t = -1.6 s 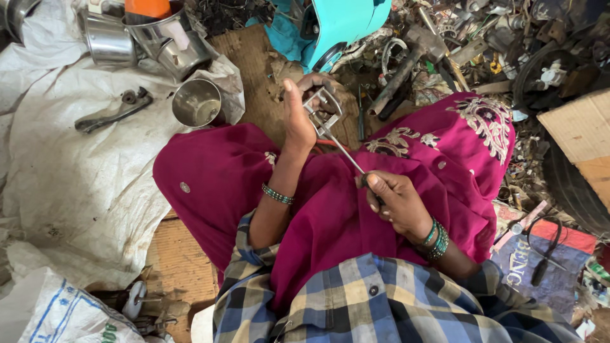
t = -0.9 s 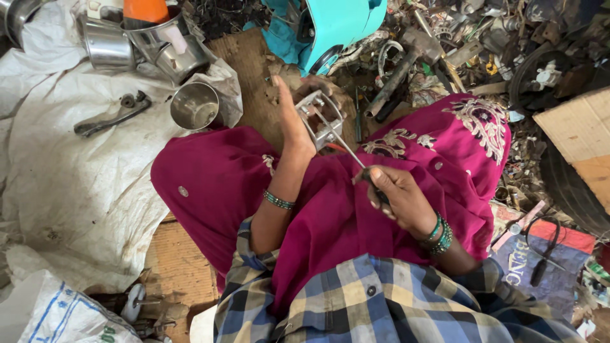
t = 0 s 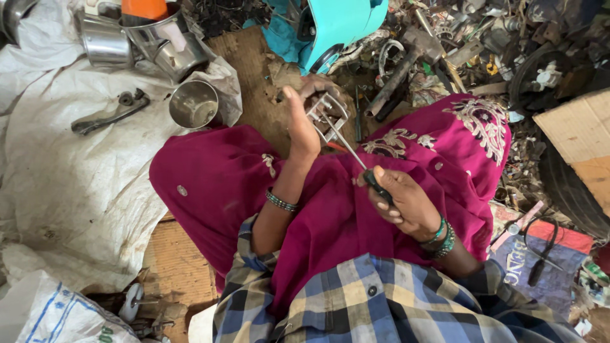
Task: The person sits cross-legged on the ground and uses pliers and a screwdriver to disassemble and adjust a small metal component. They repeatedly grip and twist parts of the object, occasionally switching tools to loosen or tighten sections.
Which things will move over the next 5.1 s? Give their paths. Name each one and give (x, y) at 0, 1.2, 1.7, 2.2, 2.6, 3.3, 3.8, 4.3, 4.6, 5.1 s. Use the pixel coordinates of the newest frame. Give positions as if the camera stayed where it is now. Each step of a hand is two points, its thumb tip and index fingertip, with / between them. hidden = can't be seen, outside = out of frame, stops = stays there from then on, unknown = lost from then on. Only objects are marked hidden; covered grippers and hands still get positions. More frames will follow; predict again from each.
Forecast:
left hand: (284, 90)/(325, 87) (285, 79)/(330, 87) (279, 87)/(325, 81) (278, 88)/(325, 83) (272, 80)/(317, 81) (272, 76)/(319, 80) (272, 76)/(318, 83) (280, 82)/(319, 87) stops
right hand: (380, 167)/(362, 185) (379, 177)/(363, 194) (375, 179)/(359, 193) (372, 181)/(360, 189) (371, 176)/(379, 158) (382, 170)/(366, 174) (382, 169)/(365, 175) (383, 173)/(364, 183) (374, 177)/(361, 184) (371, 172)/(379, 157)

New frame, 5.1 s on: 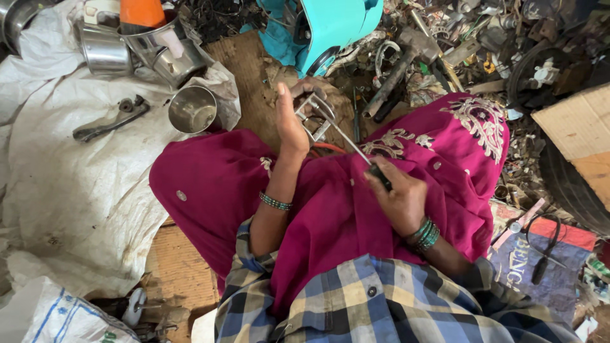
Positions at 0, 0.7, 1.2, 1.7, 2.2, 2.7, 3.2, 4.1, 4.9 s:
small silver metal bracket frame: (315, 116) (385, 119) (466, 108) (462, 100) (407, 131) (368, 113) (330, 108) (338, 114) (348, 124)
screwdriver with dark green handle: (359, 152) (431, 95) (557, 45) (542, 21) (425, 82) (487, 121) (394, 167) (387, 185) (384, 187)
left hand: (277, 85)/(311, 87) (330, 77)/(380, 79) (430, 88)/(434, 56) (433, 108)/(434, 79) (397, 90)/(415, 105) (334, 79)/(380, 91) (290, 94)/(344, 94) (288, 97)/(347, 93) (305, 106)/(350, 108)
right hand: (367, 173)/(375, 158) (422, 136)/(415, 121) (507, 119)/(507, 72) (507, 80)/(502, 61) (416, 139)/(431, 96) (476, 174)/(494, 132) (423, 201)/(409, 177) (413, 204)/(390, 186) (411, 199)/(387, 185)

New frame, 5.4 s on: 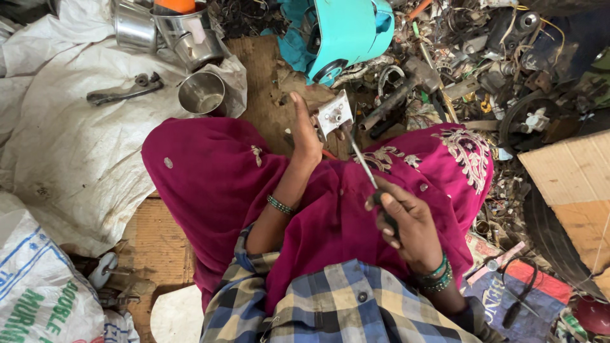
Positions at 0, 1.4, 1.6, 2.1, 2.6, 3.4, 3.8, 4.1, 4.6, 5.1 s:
small silver metal bracket frame: (333, 116) (342, 128) (342, 129) (346, 129) (353, 132) (354, 141) (346, 126) (309, 105) (310, 112) (314, 113)
screwdriver with dark green handle: (369, 174) (370, 177) (371, 177) (378, 165) (389, 167) (392, 169) (381, 159) (369, 153) (350, 168) (350, 169)
left hand: (291, 98)/(332, 98) (318, 97)/(335, 103) (320, 100)/(328, 98) (322, 100)/(330, 99) (333, 102)/(327, 126) (336, 110)/(330, 132) (315, 101)/(318, 93) (273, 87)/(313, 86) (271, 90)/(319, 92) (274, 92)/(325, 95)
right hand: (388, 199)/(376, 179) (387, 190)/(373, 177) (384, 189)/(371, 174) (390, 184)/(384, 166) (402, 177)/(395, 172) (394, 177)/(396, 163) (405, 173)/(393, 155) (384, 176)/(382, 153) (364, 189)/(361, 174) (364, 190)/(360, 176)

